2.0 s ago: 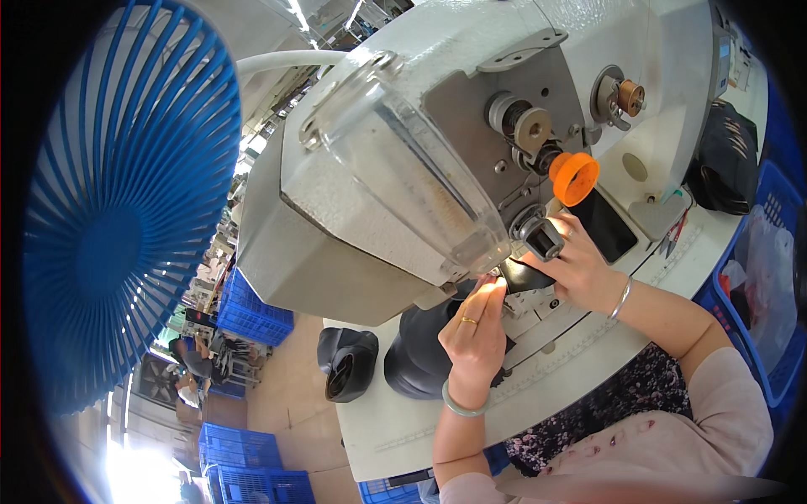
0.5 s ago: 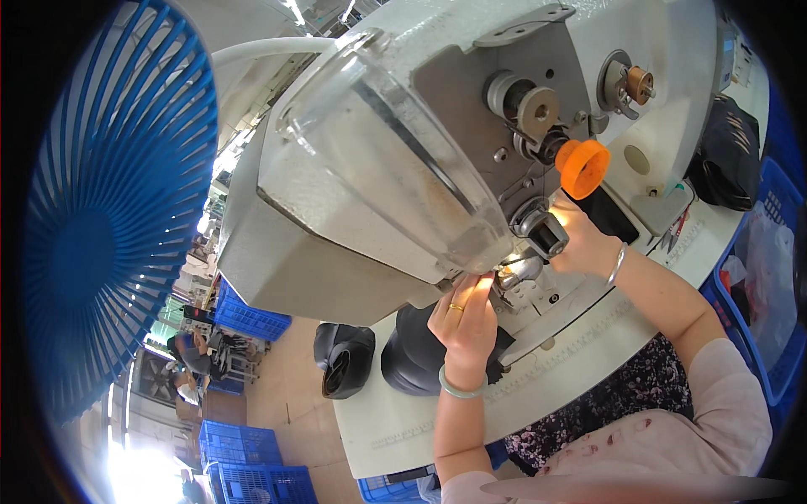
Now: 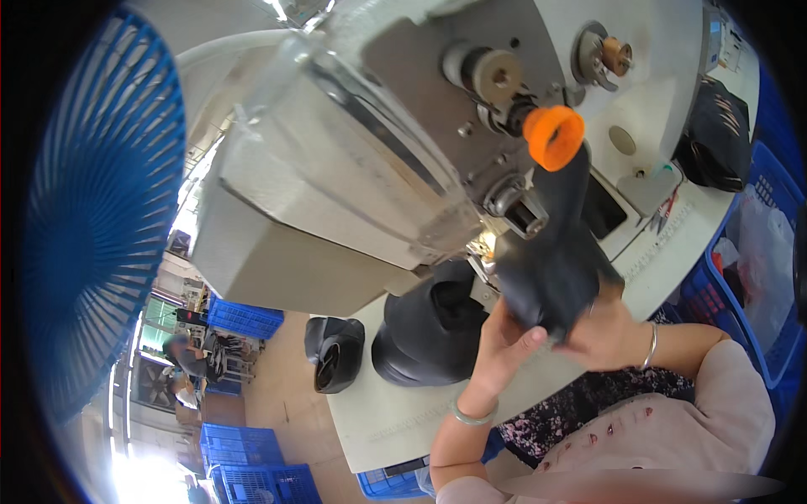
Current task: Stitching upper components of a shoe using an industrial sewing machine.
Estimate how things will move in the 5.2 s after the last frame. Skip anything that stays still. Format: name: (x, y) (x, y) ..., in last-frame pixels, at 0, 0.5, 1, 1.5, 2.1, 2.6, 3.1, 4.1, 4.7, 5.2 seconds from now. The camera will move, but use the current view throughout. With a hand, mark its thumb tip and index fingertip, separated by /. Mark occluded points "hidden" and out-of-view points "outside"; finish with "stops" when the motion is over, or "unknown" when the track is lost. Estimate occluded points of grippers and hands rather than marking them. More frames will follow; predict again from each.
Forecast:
black stitched shoe upper: (555, 258) (541, 339) (528, 359) (339, 376) (324, 346) (341, 343) (332, 354) stops
black shoe quarter with lace holes: (716, 132) (716, 132) (716, 132) (716, 132) (716, 132) (716, 132) (719, 140) (564, 300) (520, 276) (522, 281)
black leather vamp piece: (431, 323) (431, 323) (431, 323) (431, 323) (431, 323) (431, 323) (431, 323) (460, 335) (479, 342) (503, 387)
left hand: (539, 324)/(531, 293) (533, 397)/(516, 349) (509, 397)/(476, 365) (377, 408)/(365, 401) (344, 373)/(338, 367) (355, 363)/(346, 358) (415, 358)/(412, 354) (467, 288)/(458, 275) (471, 308)/(461, 287) (520, 377)/(532, 355)
right hand: (561, 347)/(558, 324) (591, 355)/(570, 331) (576, 366)/(553, 345) (525, 397)/(492, 364) (624, 441)/(635, 481) (728, 190)/(727, 176) (711, 197)/(715, 187) (592, 280)/(555, 268) (531, 265)/(521, 266) (533, 261)/(517, 265)

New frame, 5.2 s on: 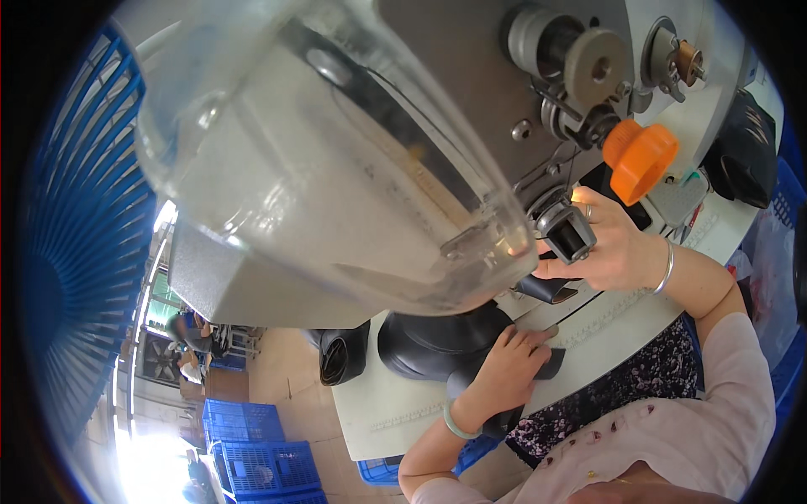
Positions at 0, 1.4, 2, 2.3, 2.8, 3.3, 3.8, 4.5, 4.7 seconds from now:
black shoe quarter with lace holes: (545, 287) (553, 286) (553, 284) (566, 257) (559, 261) (556, 255) (549, 247) (550, 240) (547, 238)
black leather vamp piece: (511, 384) (530, 325) (528, 325) (530, 321) (529, 329) (524, 324) (522, 326) (519, 319) (521, 312)
left hand: (529, 377)/(544, 356) (501, 297)/(509, 267) (499, 300)/(510, 268) (497, 302)/(510, 269) (498, 298)/(508, 270) (494, 293)/(505, 265) (496, 293)/(500, 269) (495, 287)/(504, 266) (492, 287)/(503, 263)
right hand: (557, 265)/(541, 268) (551, 272)/(549, 267) (550, 270)/(547, 262) (560, 330)/(565, 284) (534, 280)/(565, 321) (527, 274)/(558, 315) (530, 267)/(554, 303) (527, 254)/(558, 298) (527, 249)/(556, 279)

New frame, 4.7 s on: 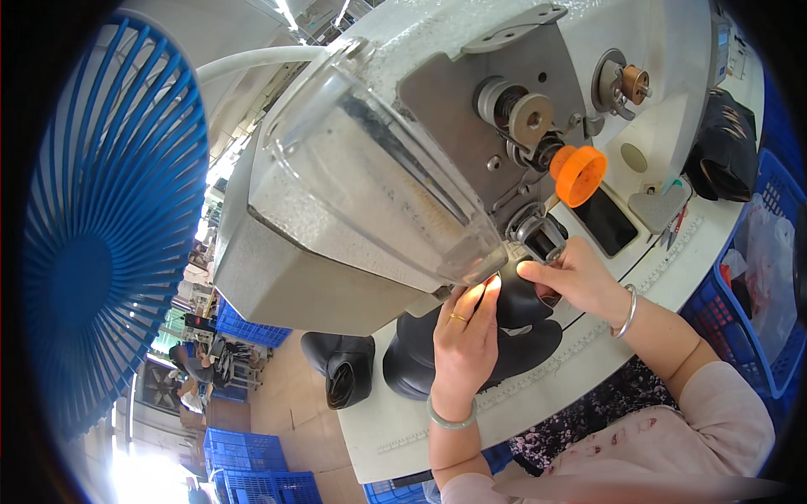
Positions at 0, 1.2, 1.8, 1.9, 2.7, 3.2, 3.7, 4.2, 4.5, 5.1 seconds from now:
black shoe quarter with lace holes: (536, 256) (537, 274) (539, 278) (542, 278) (539, 272) (553, 278) (553, 286) (558, 287) (563, 285) (556, 291)
black leather vamp piece: (517, 328) (524, 326) (531, 327) (534, 327) (539, 329) (544, 344) (533, 339) (539, 341) (540, 338) (515, 364)
left hand: (488, 304)/(496, 280) (495, 306)/(494, 278) (503, 303)/(494, 278) (505, 302)/(494, 279) (493, 317)/(475, 302) (550, 301)/(539, 274) (477, 349)/(502, 317) (539, 348)/(534, 331) (535, 346)/(532, 335) (504, 323)/(498, 291)
right hand: (518, 267)/(547, 293) (514, 259)/(537, 235) (516, 259)/(525, 228) (517, 259)/(522, 227) (524, 234)/(527, 225) (541, 229)/(540, 223) (536, 281)/(549, 248) (535, 270)/(540, 254) (534, 265)/(547, 255) (535, 264)/(547, 250)

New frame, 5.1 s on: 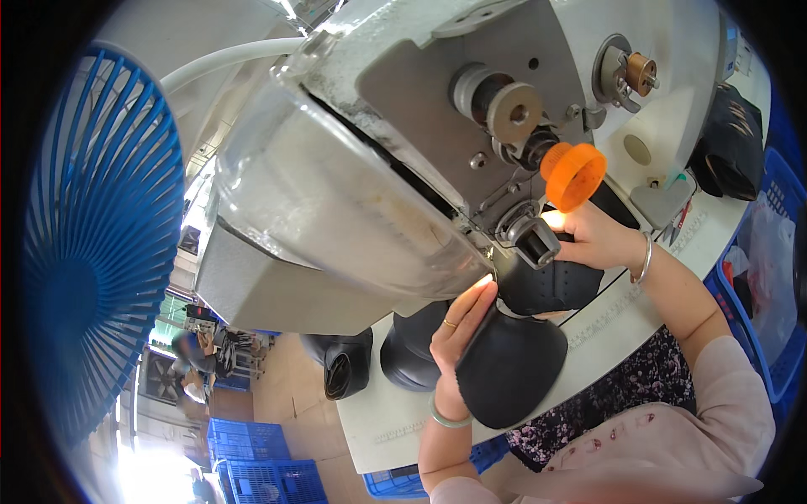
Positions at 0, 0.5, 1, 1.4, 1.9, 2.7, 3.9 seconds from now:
black shoe quarter with lace holes: (555, 285) (561, 285) (562, 279) (564, 271) (565, 264) stops
black leather vamp piece: (511, 359) (534, 348) (539, 345) (544, 340) (539, 335) (524, 338) (461, 320)
left hand: (500, 317)/(494, 284) (507, 322)/(506, 286) (502, 321)/(503, 277) (510, 317)/(502, 279) (508, 313)/(500, 274) (514, 323)/(507, 290) (487, 297)/(482, 284)
right hand: (533, 258)/(546, 243) (534, 257)/(548, 245) (530, 249)/(550, 239) (527, 238)/(549, 233) (522, 231)/(537, 228) (521, 231)/(536, 225) (524, 227)/(549, 219)

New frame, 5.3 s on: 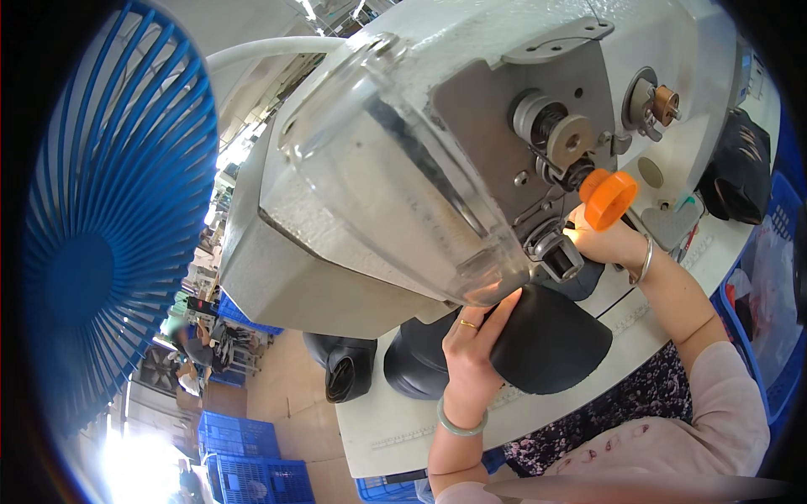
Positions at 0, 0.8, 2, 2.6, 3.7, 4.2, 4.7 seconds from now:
black shoe quarter with lace holes: (577, 280) (568, 298) (571, 299) (562, 301) (560, 302) (557, 303) (552, 297)
black leather vamp piece: (547, 340) (526, 346) (547, 342) (545, 343) (536, 347) (529, 345) (520, 339)
left hand: (519, 325)/(512, 289) (503, 331)/(507, 287) (518, 335)/(520, 297) (515, 341)/(529, 298) (500, 352)/(524, 303) (501, 344)/(520, 299) (496, 337)/(514, 292)
right hand: (539, 239)/(554, 238) (546, 245)/(557, 243) (540, 252)/(555, 250) (543, 257)/(561, 255) (543, 254)/(551, 254) (541, 253)/(554, 252) (537, 247)/(552, 249)

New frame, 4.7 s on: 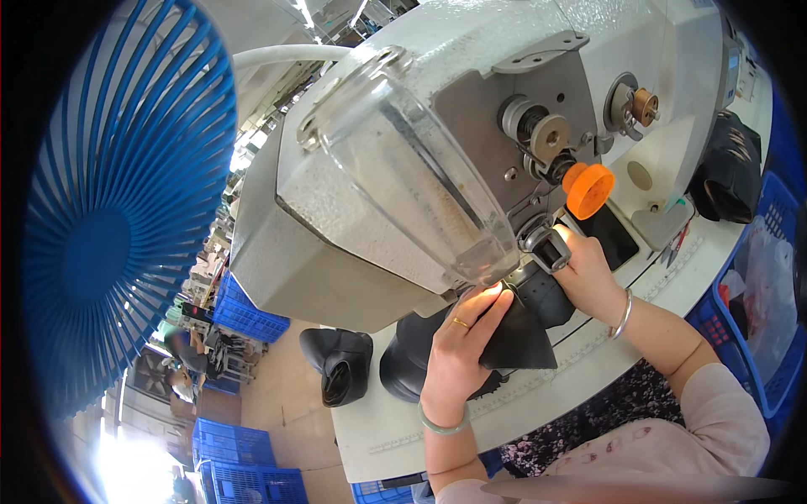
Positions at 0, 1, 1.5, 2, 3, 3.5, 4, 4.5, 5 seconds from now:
black shoe quarter with lace holes: (546, 297) (550, 299) (545, 296) (547, 293) (546, 292) (543, 288) (544, 286) (537, 283) (537, 278)
black leather vamp piece: (516, 339) (525, 339) (522, 335) (523, 331) (523, 330) (513, 324) (528, 318) (535, 319) (537, 308)
left hand: (492, 338)/(509, 292) (496, 355)/(518, 303) (491, 352)/(515, 297) (489, 347)/(512, 294) (483, 346)/(511, 294) (478, 330)/(500, 288) (504, 333)/(514, 292) (507, 337)/(514, 297) (508, 331)/(515, 292)
right hand: (531, 249)/(545, 251) (531, 249)/(547, 251) (529, 242)/(544, 247) (528, 241)/(546, 243) (528, 241)/(541, 240) (525, 235)/(536, 231) (525, 235)/(544, 235) (520, 233)/(534, 233) (519, 231)/(536, 231)

